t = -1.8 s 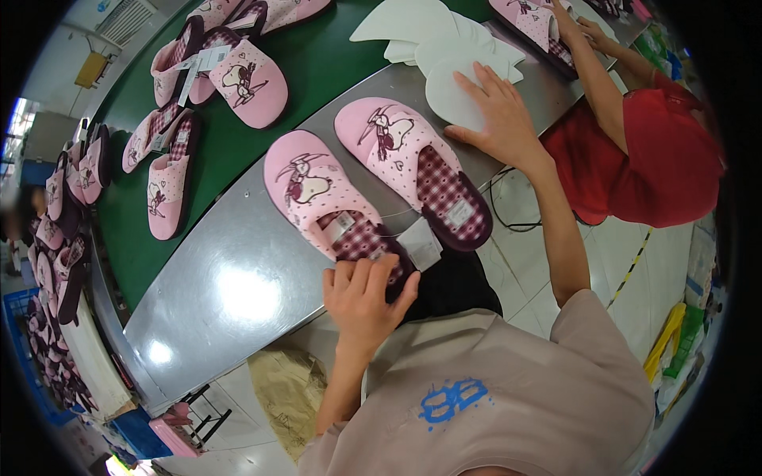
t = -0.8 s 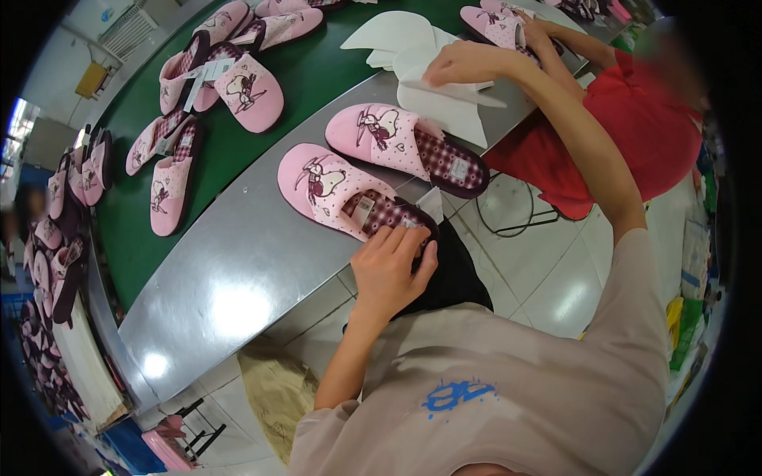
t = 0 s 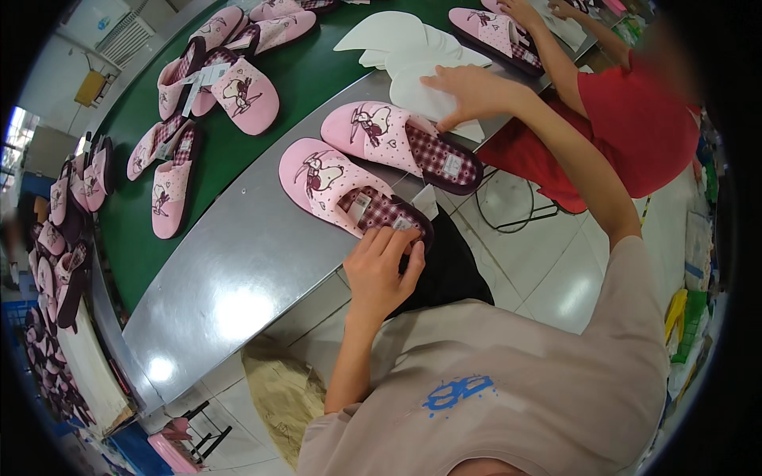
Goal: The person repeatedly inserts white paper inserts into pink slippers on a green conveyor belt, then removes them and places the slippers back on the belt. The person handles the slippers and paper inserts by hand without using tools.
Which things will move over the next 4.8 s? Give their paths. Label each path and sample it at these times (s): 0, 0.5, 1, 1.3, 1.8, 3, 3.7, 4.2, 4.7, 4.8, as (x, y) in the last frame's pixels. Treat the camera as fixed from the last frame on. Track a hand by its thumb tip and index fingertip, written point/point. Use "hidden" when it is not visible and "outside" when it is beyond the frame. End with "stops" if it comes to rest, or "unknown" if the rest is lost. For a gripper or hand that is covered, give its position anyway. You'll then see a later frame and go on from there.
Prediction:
pink cartoon slipper: (350, 195) (350, 195) (350, 195) (350, 195) (350, 195) (350, 195) (350, 195) (344, 206) (342, 218) (342, 218)
white paper insert: (429, 90) (429, 72) (383, 223) (366, 237) (344, 232) (376, 302) (402, 269) (393, 226) (364, 205) (363, 206)
white paper insert: hidden (432, 77) (392, 209) (405, 214) (476, 138) (420, 87) stops
left hand: (414, 241)/(415, 238) (404, 252)/(392, 224) (352, 242)/(376, 168) (349, 242)/(371, 167) (334, 230)/(316, 187) (339, 299)/(280, 220) (382, 286)/(333, 219) (321, 175)/(322, 152) (349, 246)/(329, 183) (352, 243)/(330, 183)
right hand: (444, 127)/(426, 82) (468, 87)/(455, 69) (394, 303)/(396, 241) (409, 271)/(403, 232) (537, 165)/(522, 135) (427, 276)/(405, 242) (430, 293)/(428, 259) (406, 245)/(411, 223) (366, 226)/(373, 208) (364, 222)/(369, 208)

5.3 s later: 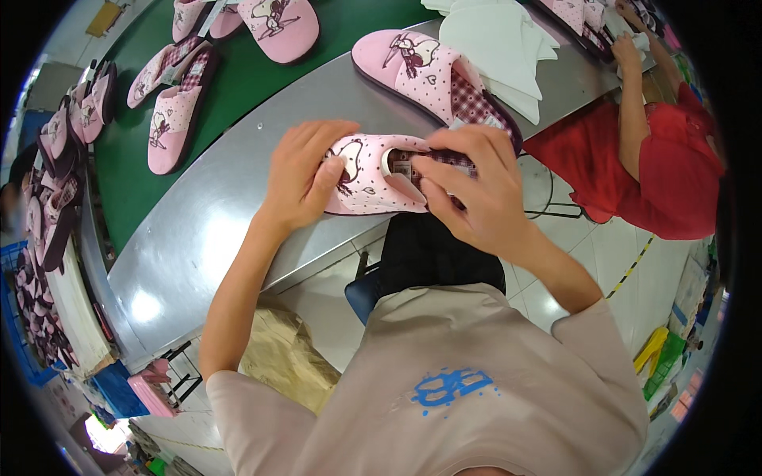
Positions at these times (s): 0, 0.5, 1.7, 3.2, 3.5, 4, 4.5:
white paper insert: (488, 48) (488, 48) (488, 48) (477, 48) (479, 41) (489, 94) (448, 205)
left hand: (349, 163)/(352, 129) (327, 138)/(335, 130) (329, 195)/(340, 149) (373, 171)/(369, 156) (370, 170)/(368, 153) (392, 225)/(298, 90) (442, 234)/(308, 115)
right hand: (413, 186)/(418, 161) (394, 204)/(404, 177) (355, 248)/(330, 213) (491, 79)/(459, 37) (499, 68)/(457, 27) (547, 116)/(516, 96) (508, 269)/(522, 189)

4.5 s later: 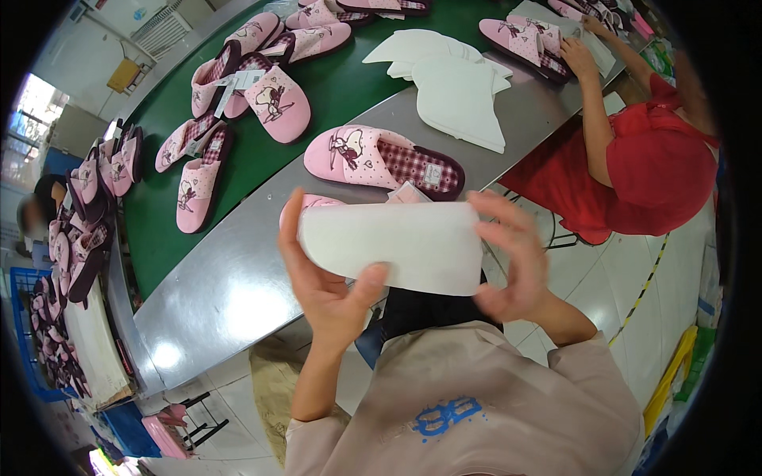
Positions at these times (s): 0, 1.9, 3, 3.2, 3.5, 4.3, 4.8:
pink cartoon slipper: (312, 203) (312, 203) (312, 203) (312, 203) (377, 235) (366, 252) (355, 238)
pink cartoon slipper: (381, 161) (382, 156) (378, 157) (377, 156) (375, 157) (381, 186) (379, 175)
left hand: (400, 270)/(301, 191) (369, 188)/(350, 124) (366, 187)/(347, 124) (362, 182)/(343, 124) (365, 247)/(374, 224) (368, 244)/(364, 223) (341, 240)/(323, 208)
right hand: (467, 295)/(466, 227) (389, 186)/(399, 160) (396, 179)/(392, 170) (399, 181)/(393, 171) (392, 169)/(388, 162) (392, 203)/(389, 197) (366, 211)/(374, 186)

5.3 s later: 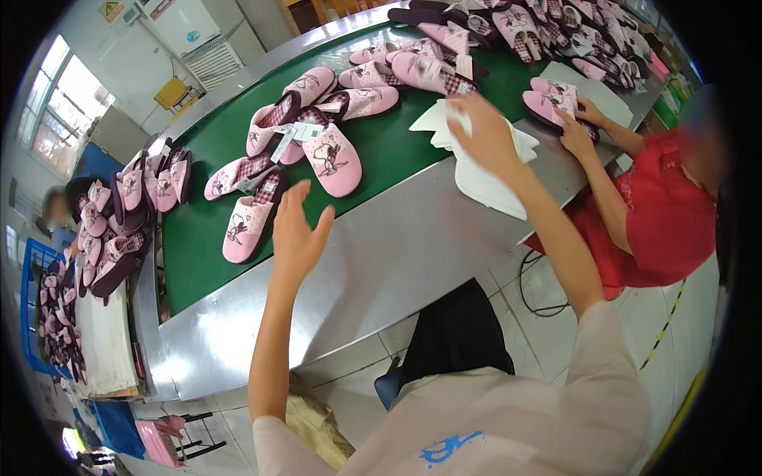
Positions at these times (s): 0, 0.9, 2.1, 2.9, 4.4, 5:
pink cartoon slipper: (435, 65) (443, 79) hidden hidden hidden hidden
pink cartoon slipper: (294, 144) (385, 284) (426, 275) (426, 275) (424, 310) (427, 309)
pink cartoon slipper: (330, 155) (438, 233) (448, 227) stops
white paper insert: (488, 181) (488, 181) (481, 328) (445, 342) (504, 346) (482, 333)
left hand: (329, 209)/(305, 184) (391, 304)/(409, 261) (408, 360)/(393, 282) (452, 378)/(387, 281) (418, 278)/(419, 277) (422, 300)/(421, 266)
right hand: (452, 119)/(454, 105) (483, 210)/(489, 169) (521, 328)/(509, 318) (468, 371)/(473, 330) (525, 358)/(531, 330) (502, 353)/(507, 332)

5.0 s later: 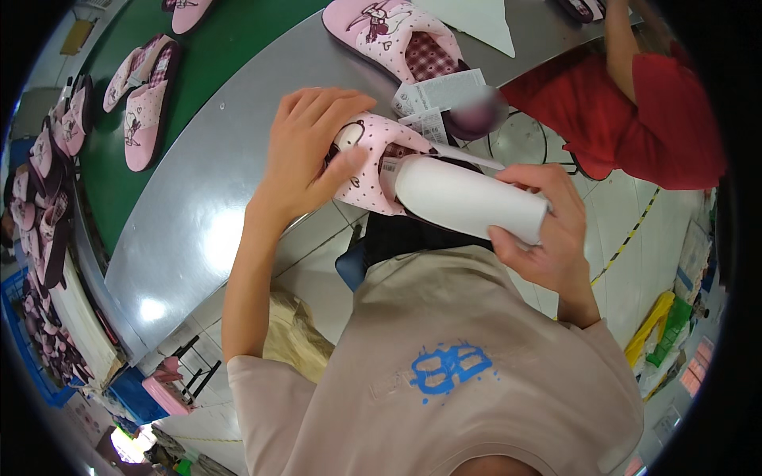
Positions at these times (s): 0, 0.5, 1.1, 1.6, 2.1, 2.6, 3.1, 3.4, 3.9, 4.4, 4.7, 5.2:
pink cartoon slipper: (381, 167) (376, 158) (374, 157) (371, 153) (369, 144) (377, 146) (339, 154) (346, 149) (347, 151) (332, 112) (324, 133) (327, 137)
white paper insert: (470, 202) (421, 160) (391, 151) (382, 146) (373, 137) (370, 135) hidden hidden hidden hidden hidden hidden
white paper insert: (474, 17) (474, 17) (474, 17) (474, 17) (474, 17) (474, 17) (474, 17) (474, 17) (474, 17) (474, 17) outside (453, 5)
left hand: (371, 154)/(366, 105) (357, 196)/(352, 104) (363, 194)/(347, 105) (366, 190)/(344, 102) (354, 176)/(325, 102) (313, 122)/(317, 100) (237, 118)/(250, 116) (274, 155)/(279, 131) (256, 113)/(272, 128) (282, 56)/(282, 57) (318, 95)/(318, 100) (312, 132)/(318, 94)
right hand: (497, 232)/(505, 203) (417, 184)/(434, 157) (387, 160)/(393, 149) (375, 145)/(361, 122) (390, 153)/(389, 130) (362, 186)/(375, 153) (368, 217)/(360, 187) (337, 235)/(305, 183) (311, 209)/(307, 178) (453, 23)/outside (452, 39)/outside (442, 8)/outside

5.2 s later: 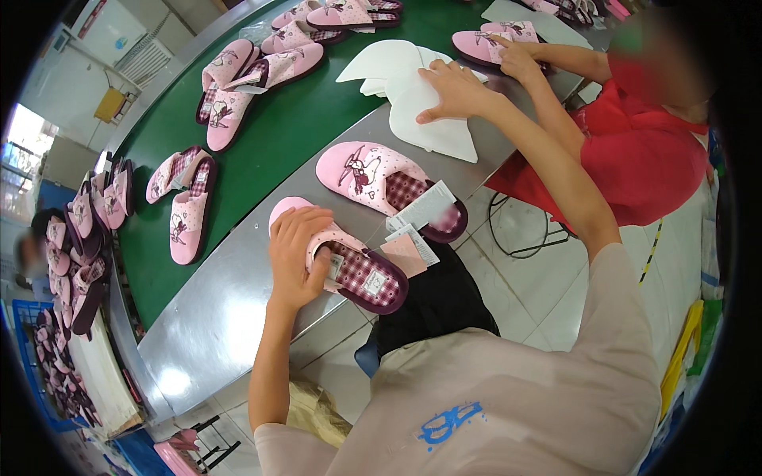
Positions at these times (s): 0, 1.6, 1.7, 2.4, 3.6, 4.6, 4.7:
white paper insert: (431, 119) (429, 115) (430, 115) (429, 122) (422, 313) (508, 230) (499, 232)
left hand: (326, 251)/(329, 221) (332, 269)/(302, 234) (332, 268)/(300, 234) (331, 269)/(300, 236) (414, 346)/(352, 201) (413, 207)/(420, 166) (408, 220)/(416, 178)
right hand: (423, 123)/(425, 71) (423, 145)/(436, 116) (422, 140)/(436, 117) (428, 149)/(415, 97) (466, 222)/(451, 222) (518, 244)/(523, 217) (512, 245)/(515, 220)

